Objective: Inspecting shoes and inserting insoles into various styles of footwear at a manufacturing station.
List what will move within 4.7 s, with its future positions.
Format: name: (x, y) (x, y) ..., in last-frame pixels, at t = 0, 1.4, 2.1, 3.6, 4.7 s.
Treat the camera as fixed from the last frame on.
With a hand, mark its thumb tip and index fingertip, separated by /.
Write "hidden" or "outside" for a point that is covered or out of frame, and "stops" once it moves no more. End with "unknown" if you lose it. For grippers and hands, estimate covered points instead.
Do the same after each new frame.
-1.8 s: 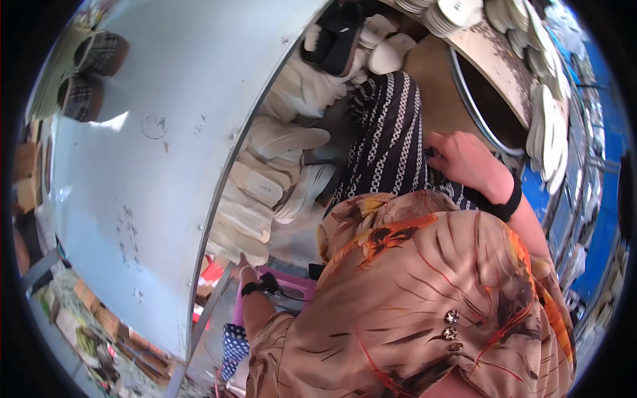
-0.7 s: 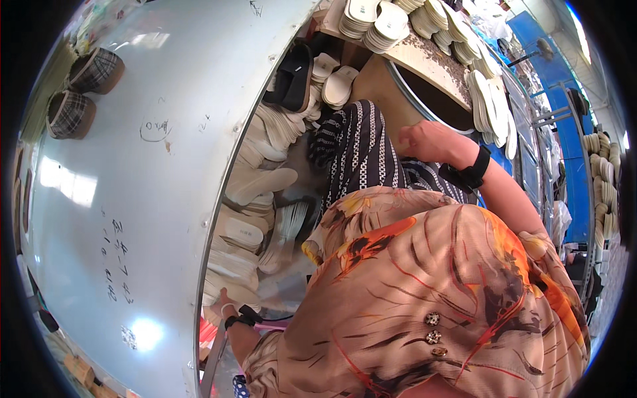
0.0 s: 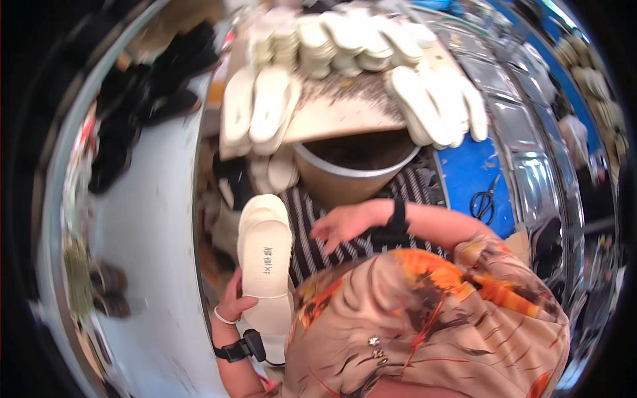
stack of white insoles: (266, 249) (477, 109) (466, 82) (511, 91) (482, 105)
tied bundle of white insoles: (272, 316) (335, 135) (340, 114) hidden hidden
left hand: (254, 301)/(258, 267) (338, 143)/(313, 113) (343, 134)/(319, 102) (370, 182)/(371, 157) (370, 185)/(365, 170)
right hand: (326, 253)/(314, 235) (510, 155)/(489, 112) (467, 90)/(475, 80) (515, 110)/(507, 104) (539, 196)/(543, 203)

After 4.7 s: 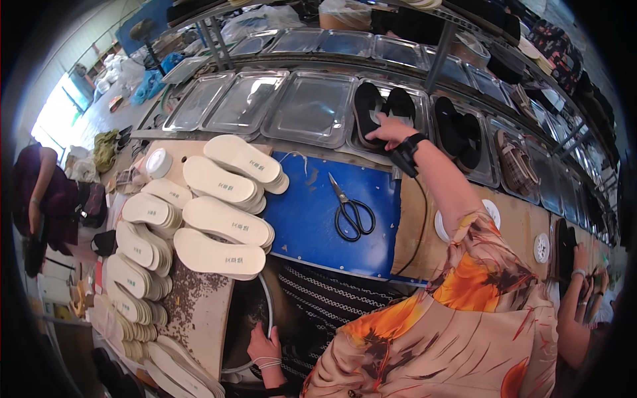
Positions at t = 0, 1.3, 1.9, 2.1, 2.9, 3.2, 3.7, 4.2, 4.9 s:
pair of black slip-on shoes: (383, 113) (206, 340) (225, 394) (219, 391) outside outside outside outside hidden
left hand: (275, 328)/(260, 323) (249, 367)/(225, 362) outside (254, 393)/outside outside outside outside outside outside
right hand: (371, 131)/(382, 123) (261, 357)/(238, 347) (273, 305)/(256, 299) (278, 321)/(264, 315) (276, 360)/(265, 356) (288, 338)/(277, 333) (300, 343)/(288, 337) (298, 345)/(288, 338) (300, 261)/(292, 252)

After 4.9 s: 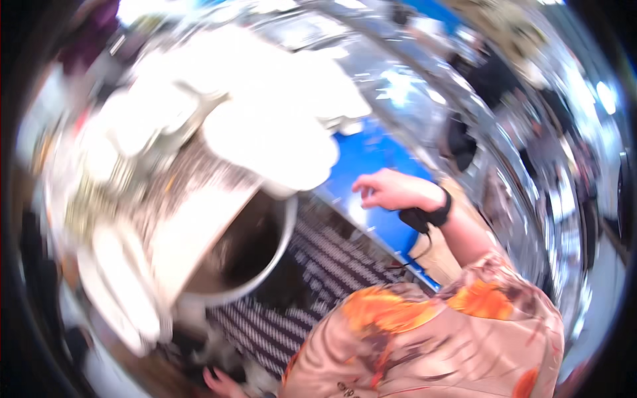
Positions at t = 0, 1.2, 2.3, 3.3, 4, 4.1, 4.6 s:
pair of black slip-on shoes: (460, 142) (395, 107) (211, 263) stops
white insole with green print: (121, 290) (121, 290) (121, 290) (211, 302) (192, 318) (206, 353) (220, 379)
white insole with green print: (103, 317) (103, 317) (103, 317) (229, 323) (272, 276) (310, 304) (279, 314)
left hand: (213, 369)/(206, 368) (249, 314)/(246, 307) (56, 308)/(59, 297) (233, 355)/(218, 344) (209, 327)/(183, 316) (219, 353)/(217, 351) (221, 358)/(234, 367)
right hand: (366, 203)/(358, 191) (398, 147)/(390, 133) (166, 322)/(154, 302) (310, 300)/(297, 306) (290, 274)/(281, 257) (318, 296)/(312, 293) (272, 306)/(283, 300)

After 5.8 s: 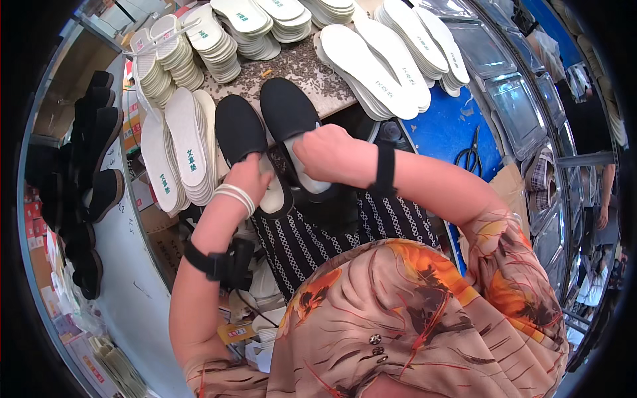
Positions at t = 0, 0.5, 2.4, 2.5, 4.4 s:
pair of black slip-on shoes: (276, 144) (290, 135) (267, 135) (267, 134) hidden
black scissors: (470, 156) (473, 162) (341, 162) (341, 159) (534, 141)
pair of plaid slip-on shoes: (540, 174) (540, 174) (540, 174) (540, 174) (534, 111)
left hand: (262, 166)/(258, 159) (274, 144)/(273, 133) (272, 157)/(270, 155) (270, 160)/(267, 158) (114, 85)/(113, 86)
right hand: (310, 161)/(314, 161) (476, 158)/(485, 153) (324, 160)/(330, 179) (325, 156)/(328, 176) (533, 150)/(543, 136)

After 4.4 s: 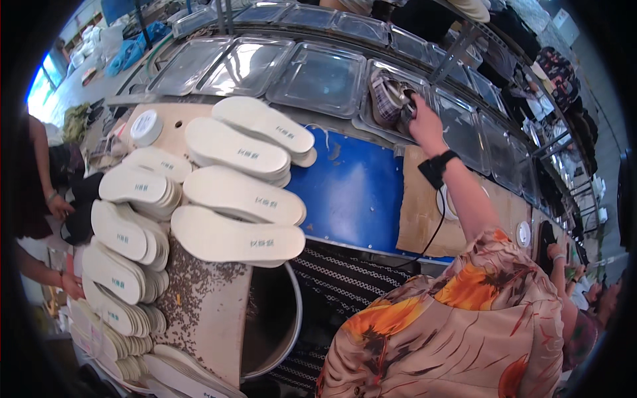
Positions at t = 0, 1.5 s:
black scissors: (408, 109) (355, 198)
pair of plaid slip-on shoes: (390, 99) (237, 339)
left hand: outside (236, 332)/(240, 347)
right hand: (414, 118)/(412, 96) (339, 203)/(344, 185)

